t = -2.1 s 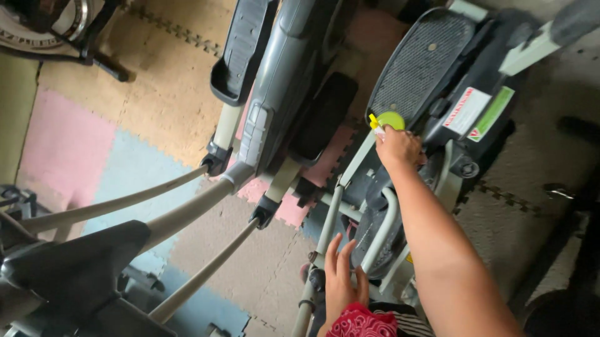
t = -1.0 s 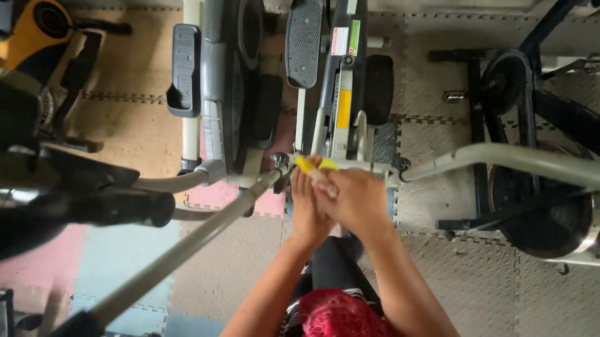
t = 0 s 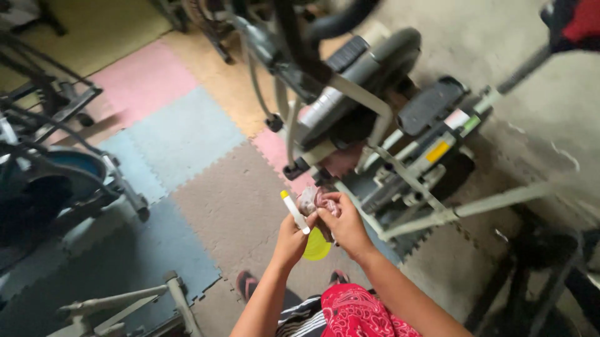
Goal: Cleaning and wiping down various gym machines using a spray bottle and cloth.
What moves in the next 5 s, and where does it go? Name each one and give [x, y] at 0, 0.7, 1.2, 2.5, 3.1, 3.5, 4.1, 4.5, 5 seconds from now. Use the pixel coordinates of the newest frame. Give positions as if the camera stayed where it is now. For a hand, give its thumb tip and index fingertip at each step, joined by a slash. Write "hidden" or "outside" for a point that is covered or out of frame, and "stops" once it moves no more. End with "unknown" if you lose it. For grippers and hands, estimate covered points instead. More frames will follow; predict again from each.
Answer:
yellow-green spray bottle with white trigger head: [309, 234] [187, 224] [183, 155] outside outside outside outside outside outside
pink and white cleaning cloth: [320, 204] [188, 196] [187, 140] outside outside outside outside outside outside
left hand: [317, 217]/[317, 212] [194, 207]/[198, 196] [189, 149]/[187, 140] [172, 3]/outside outside outside outside outside outside
right hand: [321, 209]/[328, 196] [190, 200]/[189, 192] [194, 143]/[187, 141] [180, 3]/outside outside outside outside outside outside

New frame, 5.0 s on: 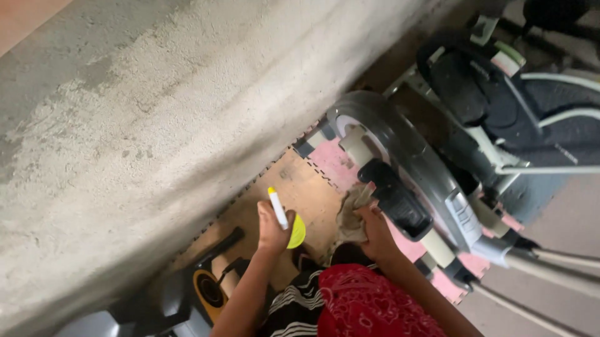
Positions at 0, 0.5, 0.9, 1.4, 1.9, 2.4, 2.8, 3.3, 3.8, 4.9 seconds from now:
yellow-green spray bottle with white trigger head: [289, 223] [332, 187] [379, 155] [381, 121] [365, 129] [357, 124] [350, 135] [343, 140] [339, 150] [355, 147]
pink and white cleaning cloth: [353, 212] [370, 183] [396, 139] [394, 113] [364, 98] [375, 100] [348, 100] [340, 111] [361, 110] [371, 90]
left hand: [288, 211]/[274, 206] [341, 177]/[342, 161] [386, 149]/[384, 137] [383, 120]/[379, 110] [366, 130]/[360, 120] [357, 125]/[352, 116] [352, 139]/[347, 129] [348, 142]/[343, 132] [344, 151]/[341, 138] [360, 149]/[357, 134]
right hand: [358, 212]/[354, 208] [380, 187]/[375, 183] [405, 139]/[399, 141] [390, 125]/[387, 109] [353, 104]/[350, 95] [375, 113]/[365, 105] [340, 105]/[337, 105] [332, 123]/[330, 119] [354, 127]/[352, 118] [367, 100]/[364, 96]

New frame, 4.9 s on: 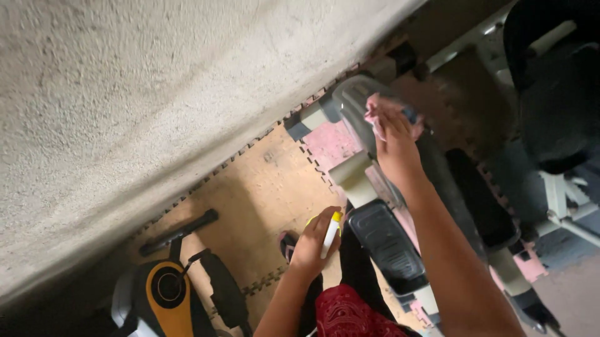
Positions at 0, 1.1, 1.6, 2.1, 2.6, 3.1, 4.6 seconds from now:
yellow-green spray bottle with white trigger head: [329, 234] [364, 213] [369, 217] [355, 227] [337, 269] [335, 324] [332, 329]
pink and white cleaning cloth: [389, 116] [436, 148] [475, 224] [449, 169] [434, 187] [402, 271] [412, 263]
left hand: [337, 235]/[337, 210] [370, 213]/[369, 189] [378, 216]/[375, 193] [364, 225]/[359, 201] [344, 267]/[339, 244] [341, 326]/[340, 306] [339, 328]/[327, 309]
right hand: [376, 134]/[375, 122] [422, 141]/[425, 128] [468, 222]/[470, 201] [436, 177]/[453, 158] [411, 215]/[408, 192] [412, 272]/[410, 262] [393, 248]/[394, 235]

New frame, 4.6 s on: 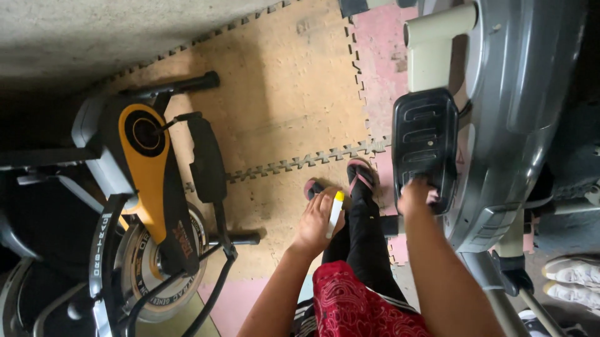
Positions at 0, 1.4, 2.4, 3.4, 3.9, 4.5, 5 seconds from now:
yellow-green spray bottle with white trigger head: [334, 215] [339, 220] [342, 217] [327, 227] [296, 284] outside outside
pink and white cleaning cloth: [424, 194] [446, 80] [407, 203] [411, 104] [305, 260] [262, 280] [182, 302]
left hand: [343, 217]/[336, 193] [348, 219]/[342, 195] [350, 220]/[341, 197] [335, 231]/[334, 208] [306, 286]/[303, 262] outside outside
right hand: [409, 173]/[417, 161] [443, 78]/[442, 74] [410, 190]/[406, 191] [402, 126]/[395, 112] [303, 274]/[300, 250] [263, 293]/[256, 283] [192, 309]/[178, 301]

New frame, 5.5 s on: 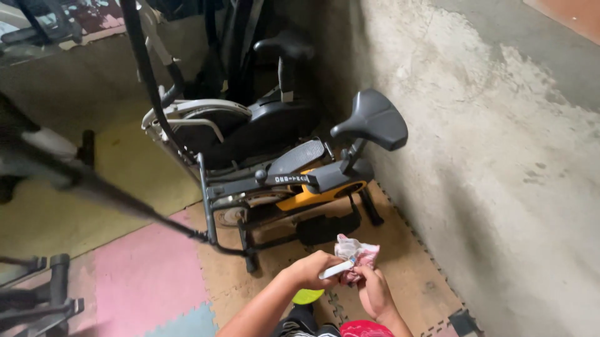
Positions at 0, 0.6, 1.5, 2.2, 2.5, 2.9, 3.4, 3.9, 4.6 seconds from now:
yellow-green spray bottle with white trigger head: [317, 286] [304, 212] [352, 142] [351, 148] stops
pink and white cleaning cloth: [356, 256] [346, 203] [378, 113] [350, 119] [371, 103] [364, 116] [381, 124] [397, 124] [379, 107]
left hand: [336, 283]/[343, 278] [324, 217]/[327, 210] [357, 143]/[358, 128] stops
right hand: [358, 269]/[352, 270] [351, 207]/[346, 199] [371, 124]/[375, 104] [349, 120]/[345, 112] [373, 113]/[368, 98] [366, 128]/[364, 113] [376, 138]/[376, 120] [398, 137]/[396, 118] [382, 107]/[386, 110]

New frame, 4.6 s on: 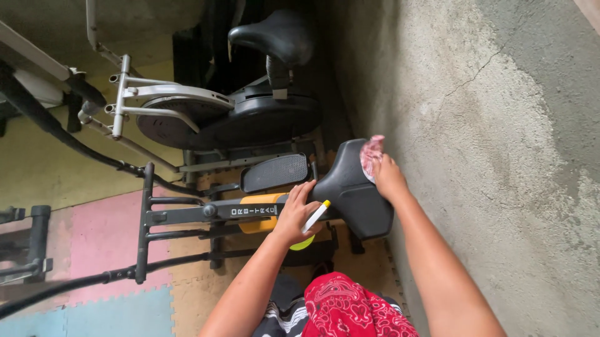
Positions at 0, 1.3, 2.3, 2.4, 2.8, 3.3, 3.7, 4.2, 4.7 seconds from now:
yellow-green spray bottle with white trigger head: [307, 230] [308, 231] [305, 235] [306, 234] [306, 233] [305, 236] [304, 235] [297, 252] [273, 302]
pink and white cleaning cloth: [372, 156] [346, 162] [340, 188] [348, 193] [348, 192] [358, 193] [355, 178] [320, 200] [295, 253]
left hand: [317, 226]/[321, 206] [317, 226]/[320, 208] [315, 229]/[316, 210] [315, 230]/[318, 209] [314, 230]/[316, 211] [315, 230]/[316, 213] [315, 230]/[315, 213] [305, 250]/[308, 232] [287, 295]/[289, 280]
right hand: [375, 160]/[381, 161] [334, 175]/[328, 163] [338, 206]/[334, 186] [349, 209]/[342, 190] [341, 212]/[342, 191] [346, 211]/[348, 189] [341, 194]/[339, 177] [331, 204]/[321, 198] [309, 253]/[299, 243]

